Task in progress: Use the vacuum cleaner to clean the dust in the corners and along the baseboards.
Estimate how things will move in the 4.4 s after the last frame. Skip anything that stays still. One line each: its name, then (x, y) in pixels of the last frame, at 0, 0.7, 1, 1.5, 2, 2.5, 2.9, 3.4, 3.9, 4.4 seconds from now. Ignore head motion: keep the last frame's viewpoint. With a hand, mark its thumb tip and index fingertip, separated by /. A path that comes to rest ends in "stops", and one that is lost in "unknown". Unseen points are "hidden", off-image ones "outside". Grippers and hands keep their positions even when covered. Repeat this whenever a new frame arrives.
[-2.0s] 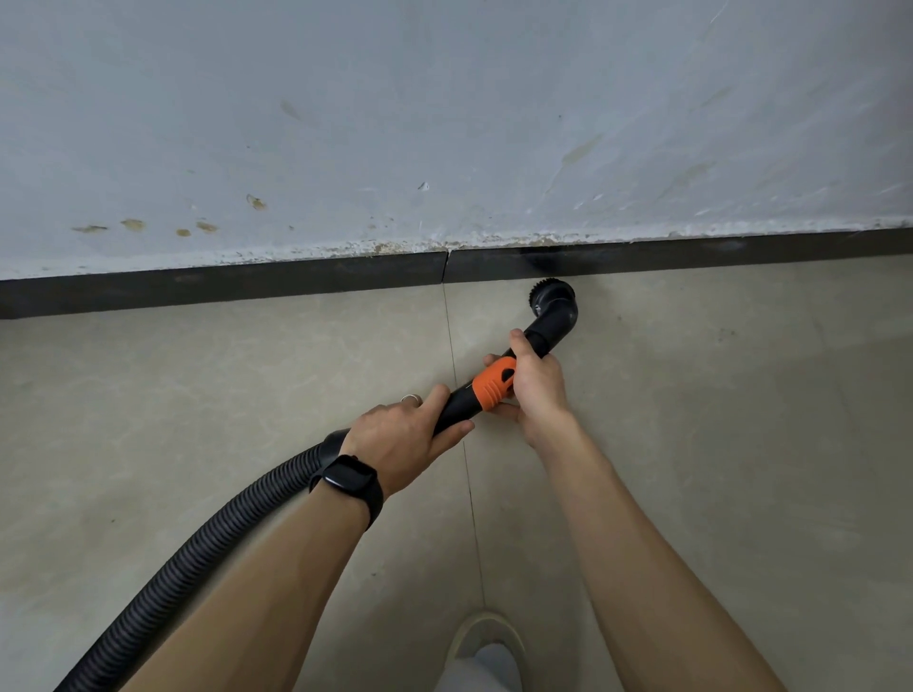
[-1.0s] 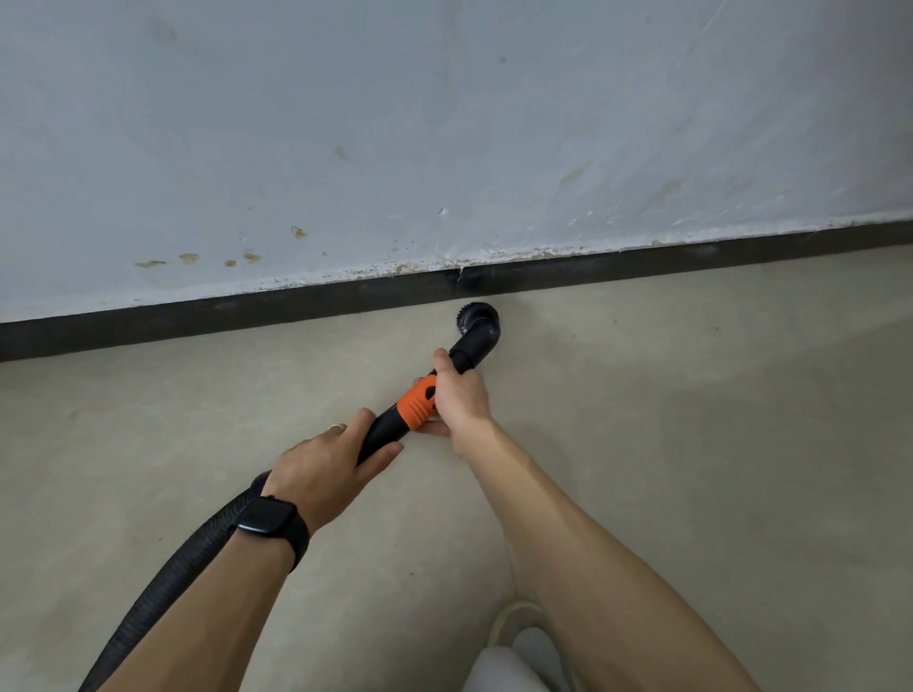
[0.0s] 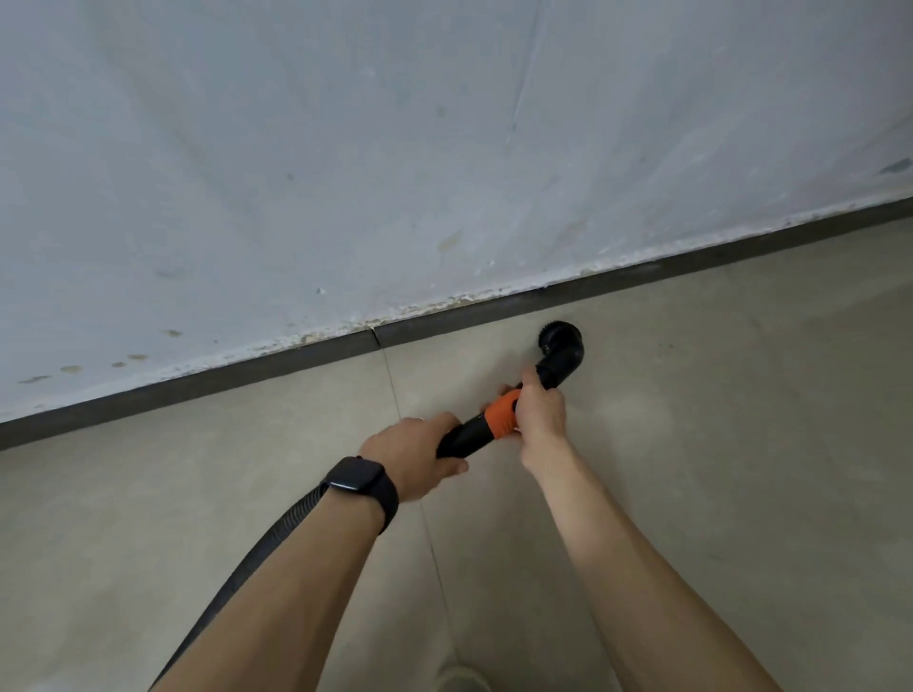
black vacuum hose with brush nozzle: (468, 435) (447, 430) (515, 445) (628, 542) (609, 511) (619, 472) (613, 458) (539, 517) (473, 536) (537, 484)
left hand: (466, 455)/(458, 430) (440, 462)/(422, 434) (506, 491)/(487, 461) (614, 598)/(590, 555) (617, 550)/(591, 519) (638, 510)/(611, 480) (630, 491)/(599, 464) (541, 582)/(519, 537) (472, 603)/(455, 562) (531, 531)/(514, 504)
right hand: (523, 368)/(519, 385) (493, 361)/(488, 380) (555, 378)/(547, 400) (671, 487)/(670, 507) (655, 459)/(651, 475) (637, 438)/(644, 445) (627, 421)/(635, 427) (579, 442)/(586, 457) (512, 456)/(532, 474) (582, 421)/(595, 434)

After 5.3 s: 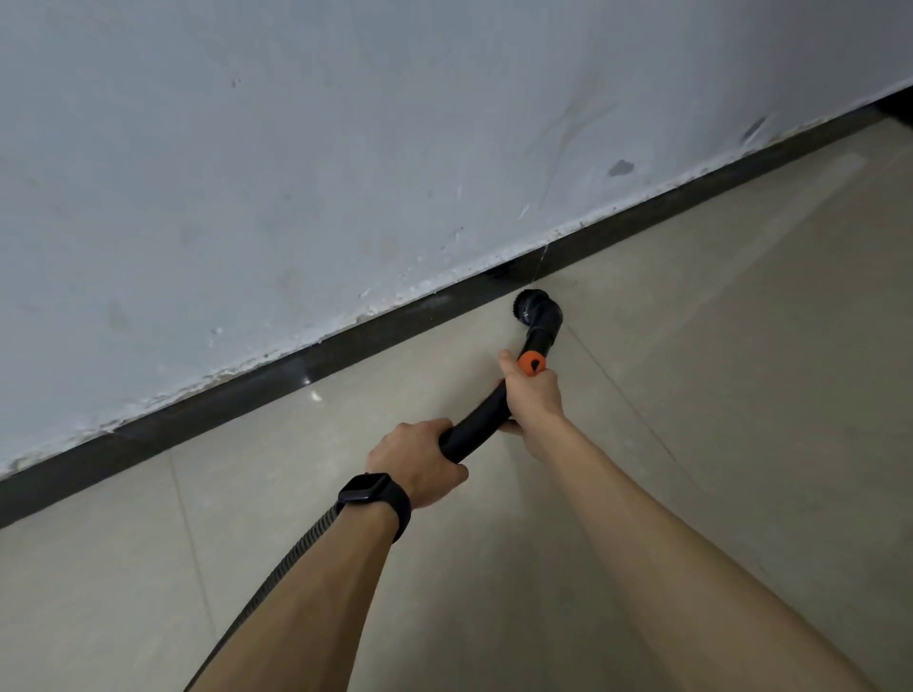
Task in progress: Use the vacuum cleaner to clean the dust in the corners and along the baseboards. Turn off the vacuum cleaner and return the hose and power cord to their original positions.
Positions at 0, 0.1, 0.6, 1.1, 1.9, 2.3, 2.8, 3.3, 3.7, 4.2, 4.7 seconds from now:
black vacuum hose with brush nozzle: (475, 425) (494, 415) (551, 387) (506, 407) (175, 607) outside outside outside hidden hidden hidden
left hand: (462, 464)/(454, 446) (482, 452)/(473, 434) (555, 416)/(553, 398) (506, 446)/(494, 430) outside/(122, 678) outside outside outside unknown
right hand: (500, 354)/(517, 375) (511, 353)/(529, 370) (570, 337)/(579, 355) (521, 332)/(532, 350) (252, 480)/(273, 492) (223, 679)/(242, 685) outside outside outside unknown

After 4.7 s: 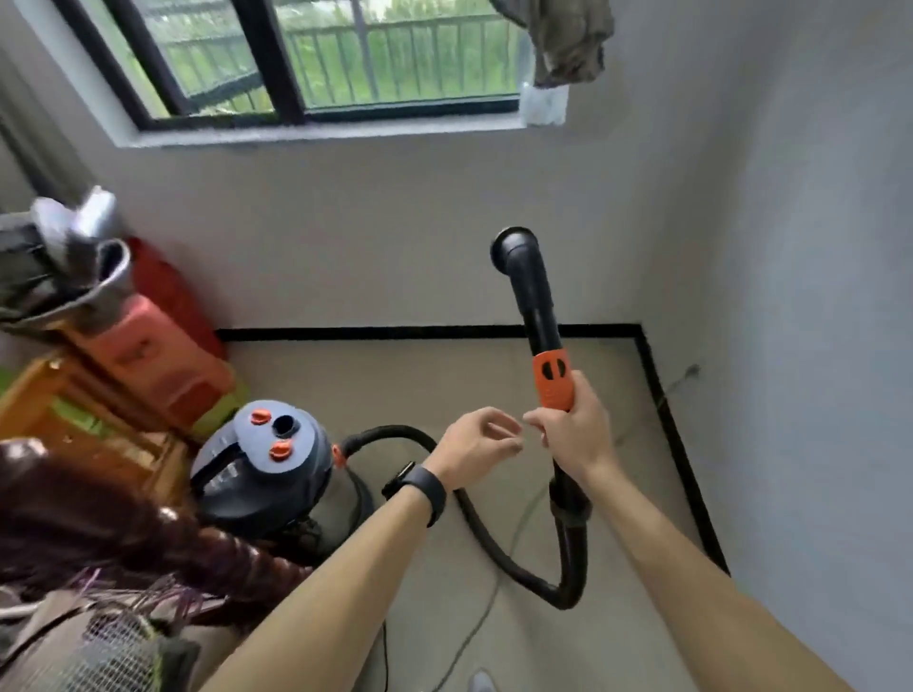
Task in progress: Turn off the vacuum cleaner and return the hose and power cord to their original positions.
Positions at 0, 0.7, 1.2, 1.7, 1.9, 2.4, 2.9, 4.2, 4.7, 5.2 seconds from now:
black vacuum hose with brush nozzle: (568, 478) (436, 402) (316, 375) (258, 431) (249, 460) (221, 476) (219, 512) (425, 481) stops
left hand: (523, 446)/(521, 434) (312, 375)/(310, 370) (256, 348)/(278, 364) (205, 381)/(196, 398) (201, 399)/(188, 409) (188, 424)/(176, 437) (200, 456)/(172, 463) (259, 450)/(226, 452) (274, 464)/(240, 452) (291, 447)/(266, 460)
right hand: (530, 417)/(549, 408) (356, 308)/(363, 300) (250, 269)/(261, 265) (196, 331)/(205, 343) (218, 363)/(236, 374) (262, 412)/(263, 410) (270, 403)/(261, 414) (316, 437)/(295, 441) (285, 433)/(273, 441) (287, 407)/(277, 419)

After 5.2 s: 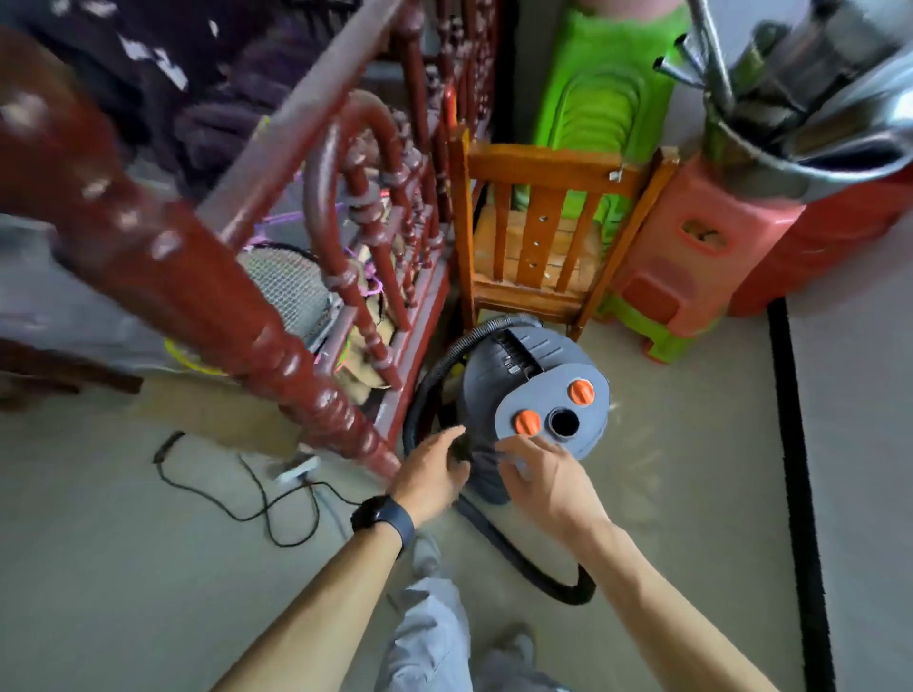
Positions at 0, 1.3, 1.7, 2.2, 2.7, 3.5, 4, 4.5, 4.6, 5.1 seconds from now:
black power cord with plug: (267, 507) (267, 507) (267, 507) (267, 507) (272, 508) (286, 502) (246, 488) (192, 526) (187, 527) (88, 657)
left hand: (465, 460)/(461, 426) outside (18, 516)/(51, 495) (199, 499)/(219, 488) (305, 471)/(309, 461) (296, 453)/(288, 457) (240, 451)/(251, 424) (211, 442)/(210, 438) (196, 441)/(193, 438) (96, 629)/(80, 620)
right hand: (509, 461)/(496, 445) (9, 608)/(8, 600) (97, 529)/(104, 525) (221, 537)/(226, 543) (299, 488)/(315, 484) (316, 518)/(326, 522) (245, 507)/(273, 498) (260, 535)/(262, 537) (248, 553)/(247, 552) outside

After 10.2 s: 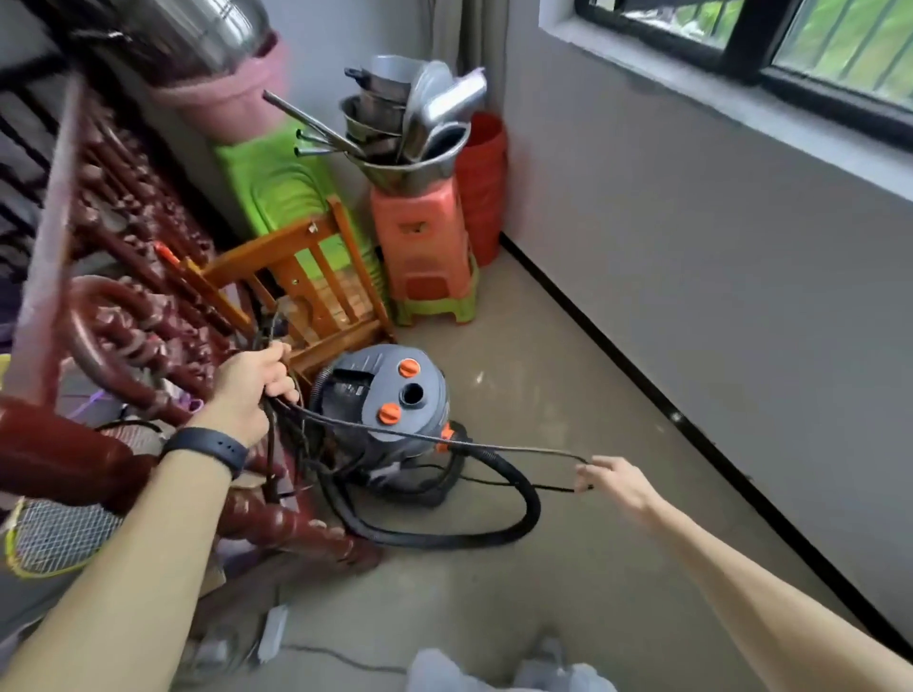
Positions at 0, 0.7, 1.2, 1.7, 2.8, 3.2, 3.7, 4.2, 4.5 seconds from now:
black vacuum hose with brush nozzle: (435, 541) (435, 541) (435, 541) (338, 372) (422, 371) (435, 326) (447, 292) (453, 273) (445, 255)
grey canister vacuum cleaner: (385, 414) (385, 414) (385, 414) (385, 414) (459, 399) (471, 366) (480, 333) (473, 309) (461, 296)
black power cord with plug: (307, 417) (375, 365) (365, 332) (344, 356) (424, 356) (445, 319) (459, 285) (457, 262) (450, 250)
left hand: (277, 343)/(288, 350) (369, 319)/(370, 340) (364, 343)/(357, 341) (333, 369)/(316, 369) (414, 353)/(398, 348) (436, 310)/(423, 306) (450, 276)/(439, 273) (449, 256)/(439, 250) (440, 244)/(431, 237)
right hand: (579, 472)/(586, 499) (373, 291)/(382, 310) (382, 333)/(391, 336) (365, 346)/(365, 340) (430, 372)/(447, 362) (446, 335)/(462, 328) (458, 300)/(473, 297) (453, 273)/(470, 270) (442, 258)/(459, 258)

